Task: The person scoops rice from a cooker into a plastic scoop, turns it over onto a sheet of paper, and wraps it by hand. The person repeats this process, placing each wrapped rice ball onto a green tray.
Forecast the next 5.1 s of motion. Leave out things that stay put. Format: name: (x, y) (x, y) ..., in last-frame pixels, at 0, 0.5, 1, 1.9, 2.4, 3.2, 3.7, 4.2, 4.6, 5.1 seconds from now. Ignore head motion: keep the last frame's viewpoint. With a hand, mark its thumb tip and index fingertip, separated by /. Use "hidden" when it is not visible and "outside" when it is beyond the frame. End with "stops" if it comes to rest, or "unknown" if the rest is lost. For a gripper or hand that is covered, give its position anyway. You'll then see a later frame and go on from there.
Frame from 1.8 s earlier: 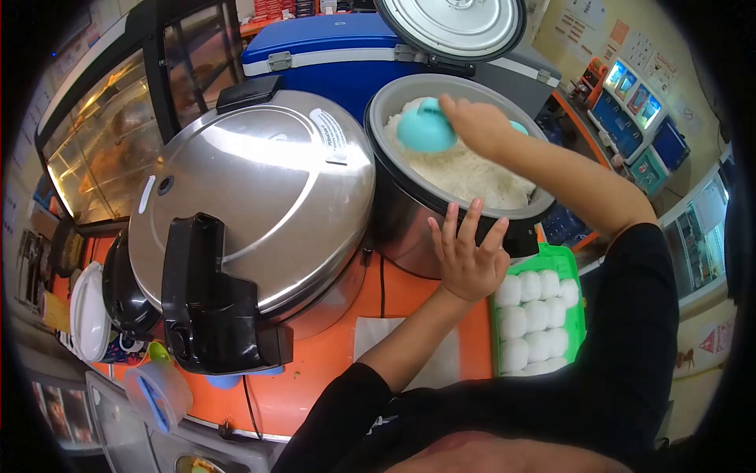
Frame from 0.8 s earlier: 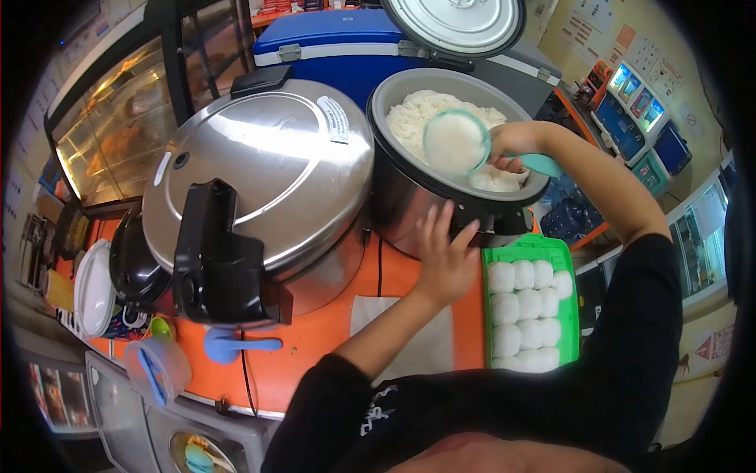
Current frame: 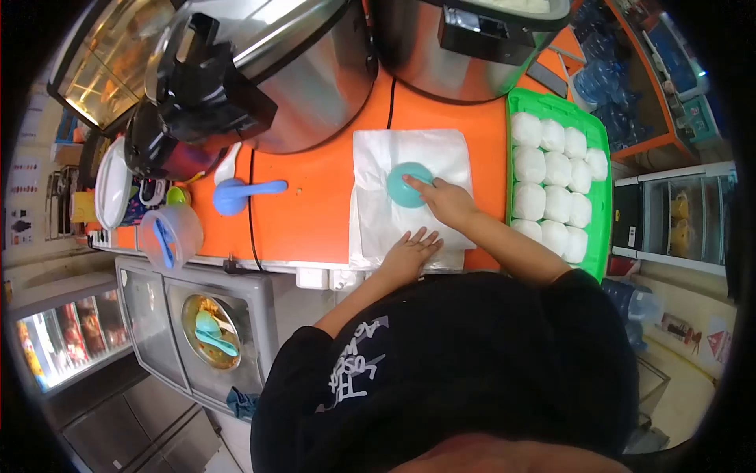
teal plastic rice scoop: (417, 187) (485, 132) stops
white rice ball: (423, 111) (405, 183) (405, 183) (405, 183) (405, 183) (405, 183) (405, 195) (408, 192) (407, 195) (423, 204)
white wrapping paper sheet: (412, 195) (410, 196) (402, 180) (402, 176) (399, 182) (405, 182) (410, 197) (408, 185) (407, 196) (419, 208)
left hand: (423, 256)/(439, 238) (404, 247)/(404, 238) (368, 194)/(363, 194) (405, 203)/(402, 181) (364, 215)/(365, 234) (392, 207)/(393, 197) (372, 211)/(367, 193) (379, 185)/(373, 178) (383, 203)/(385, 193) (407, 208)/(400, 190)
right hand: (431, 195)/(410, 175) (464, 187)/(456, 158) (441, 175)/(445, 175) (442, 178)/(441, 180) (438, 178)/(444, 178) (409, 166)/(389, 160) (408, 204)/(391, 184) (430, 176)/(432, 166) (430, 202)/(429, 189) (431, 185)/(420, 178)

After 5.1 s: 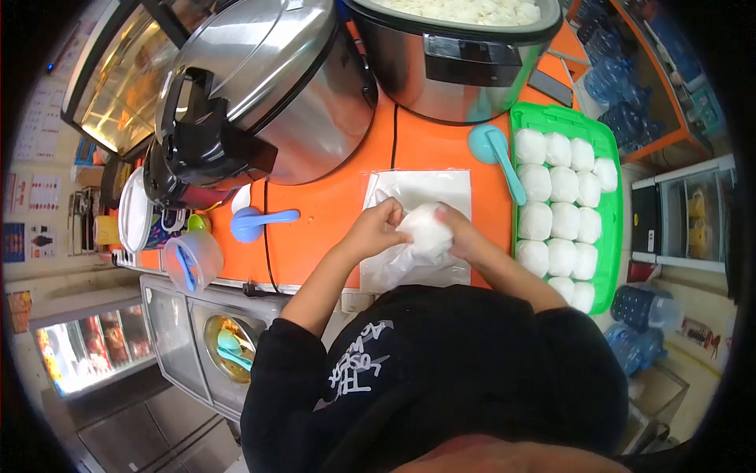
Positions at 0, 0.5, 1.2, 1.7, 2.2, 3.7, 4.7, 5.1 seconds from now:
teal plastic rice scoop: (496, 154) (496, 154) (496, 154) (496, 154) (505, 61) (444, 16) (461, 197) (429, 212)
white rice ball: (425, 232) (501, 212) (583, 218) (609, 208) stops
white rice ball: hidden hidden hidden hidden hidden (420, 21) (444, 183) (436, 202)
white wrapping paper sheet: (423, 234) (500, 212) (580, 217) (615, 208) hidden hidden hidden hidden
white wrapping paper sheet: hidden (416, 229) (402, 209) (415, 217) (428, 217) stops
left hand: (408, 238)/(400, 220) (403, 201)/(406, 186) (418, 229)/(422, 203) (434, 237)/(436, 210) (412, 148)/(394, 118) (467, 50)/(467, 30) (425, 276)/(439, 256) (426, 284)/(439, 266)
right hand: (430, 215)/(422, 206) (523, 194)/(513, 188) (606, 208)/(592, 198) (569, 165)/(579, 155) (545, 61)/(526, 10) (446, 8)/outside (466, 195)/(454, 172) (441, 224)/(420, 206)

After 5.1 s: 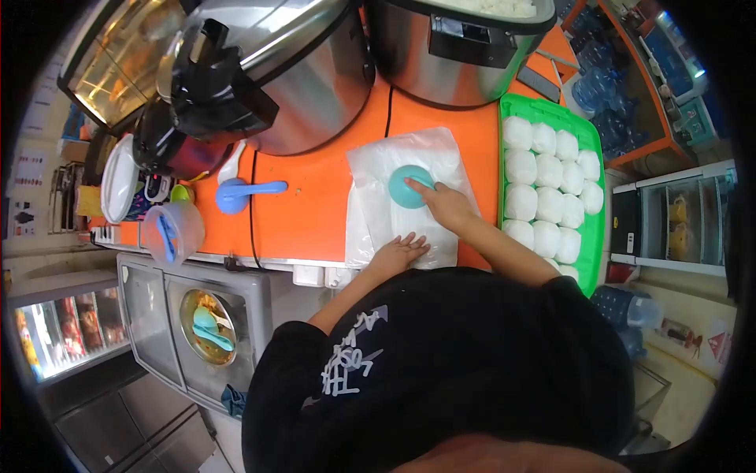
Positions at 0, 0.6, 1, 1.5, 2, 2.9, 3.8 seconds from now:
teal plastic rice scoop: (417, 189) (475, 140) stops
white rice ball: (425, 179) (413, 203) stops
left hand: (412, 260)/(426, 243) (385, 262)/(393, 242) (372, 262)/(379, 251) (371, 201)/(364, 196) (366, 179)/(355, 175) (392, 221)/(397, 206) (384, 211)/(383, 202)
right hand: (430, 197)/(411, 179) (467, 189)/(458, 157) (462, 246)/(454, 235) (454, 189)/(457, 190) (431, 161)/(426, 145) (425, 174)/(409, 166) (440, 217)/(440, 199)

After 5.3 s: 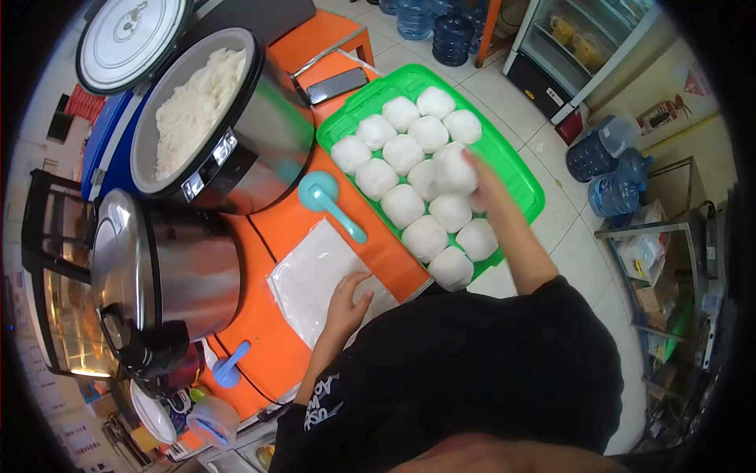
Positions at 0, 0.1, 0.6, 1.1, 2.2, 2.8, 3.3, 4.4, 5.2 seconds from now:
teal plastic rice scoop: (327, 201) (327, 201) (327, 201) (235, 190) (157, 114) (195, 143) (181, 113) (312, 249) (304, 225)
white rice ball: (454, 169) (492, 145) (486, 154) stops
white rice ball: hidden hidden hidden hidden hidden (176, 165) (156, 139) (291, 248) (287, 217)
white wrapping paper sheet: (454, 169) (492, 144) (487, 153) hidden hidden hidden hidden hidden hidden
left hand: (371, 290)/(368, 274) (367, 294)/(366, 279) (344, 288)/(341, 274) (191, 228)/(171, 221) (195, 179)/(185, 174) (197, 180)/(189, 176) (292, 269)/(290, 256) (358, 340)/(347, 322) (348, 334)/(344, 331)
right hand: (465, 147)/(460, 150) (485, 131)/(499, 131) (416, 140)/(420, 132) (243, 170)/(201, 151) (171, 101)/(145, 101) (191, 141)/(180, 136) (178, 117)/(186, 119) (318, 252)/(314, 255) (307, 230)/(303, 232)

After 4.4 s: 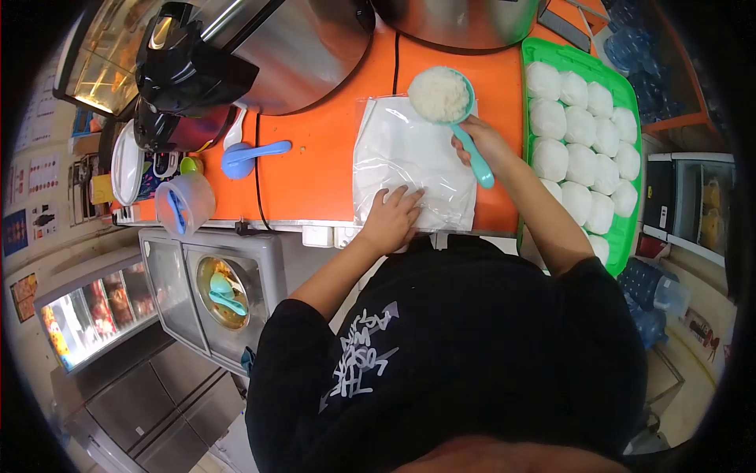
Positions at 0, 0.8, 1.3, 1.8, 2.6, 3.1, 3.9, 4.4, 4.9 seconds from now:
teal plastic rice scoop: (451, 115) (450, 90) (436, 84) (429, 62) (496, 119) (425, 123) (495, 90) stops
white rice ball: (438, 95) (445, 68) (427, 65) (416, 41) (483, 97) (448, 108) (404, 125) stops
stack of white paper sheets: (415, 163) (415, 157) (327, 224) (278, 197) (409, 136) stops
clear plastic sleeve: (415, 166) (416, 160) (409, 155) (421, 182) (421, 213) (412, 202) stops
left hand: (411, 228)/(418, 204) (410, 215)/(408, 209) (262, 279)/(265, 270) (173, 189)/(185, 189) (419, 200)/(425, 203) (421, 198)/(432, 173) (385, 181)/(386, 173) (406, 178)/(405, 161) (372, 142)/(367, 150)
right hand: (461, 121)/(452, 121) (453, 96)/(446, 94) (445, 85)/(438, 77) (439, 68)/(427, 65) (508, 123)/(494, 121) (445, 139)/(416, 114) (464, 186)/(457, 176) (451, 168)/(453, 162) (452, 124)/(457, 128)

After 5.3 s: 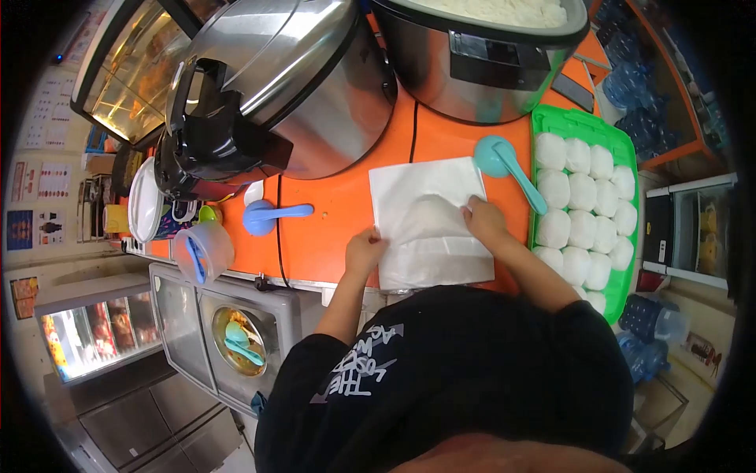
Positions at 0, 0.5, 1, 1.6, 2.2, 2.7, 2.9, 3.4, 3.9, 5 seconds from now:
teal plastic rice scoop: (506, 164) (506, 164) (506, 164) (506, 164) (506, 164) (506, 164) (506, 164) (506, 164) (506, 164) outside
white rice ball: (430, 215) (430, 215) (430, 215) (430, 215) (427, 214) (430, 218) (430, 221) (466, 237) (629, 264) hidden
white wrapping paper sheet: (429, 206) (426, 206) (430, 209) (430, 222) (429, 212) (431, 219) (430, 224) (457, 233) (624, 261) hidden
left hand: (387, 238)/(379, 243) (400, 227)/(400, 220) (431, 247)/(441, 221) (372, 234)/(367, 218) (402, 214)/(399, 198) (407, 231)/(410, 221) (406, 239)/(409, 230) (436, 230)/(439, 216) (448, 268)/(463, 246) (474, 67)/(449, 28)
right hand: (462, 205)/(471, 204) (437, 187)/(420, 179) (453, 180)/(435, 171) (438, 230)/(418, 212) (457, 195)/(458, 187) (456, 217)/(453, 213) (456, 231)/(452, 214) (472, 215)/(457, 209) (625, 259)/(627, 257) outside

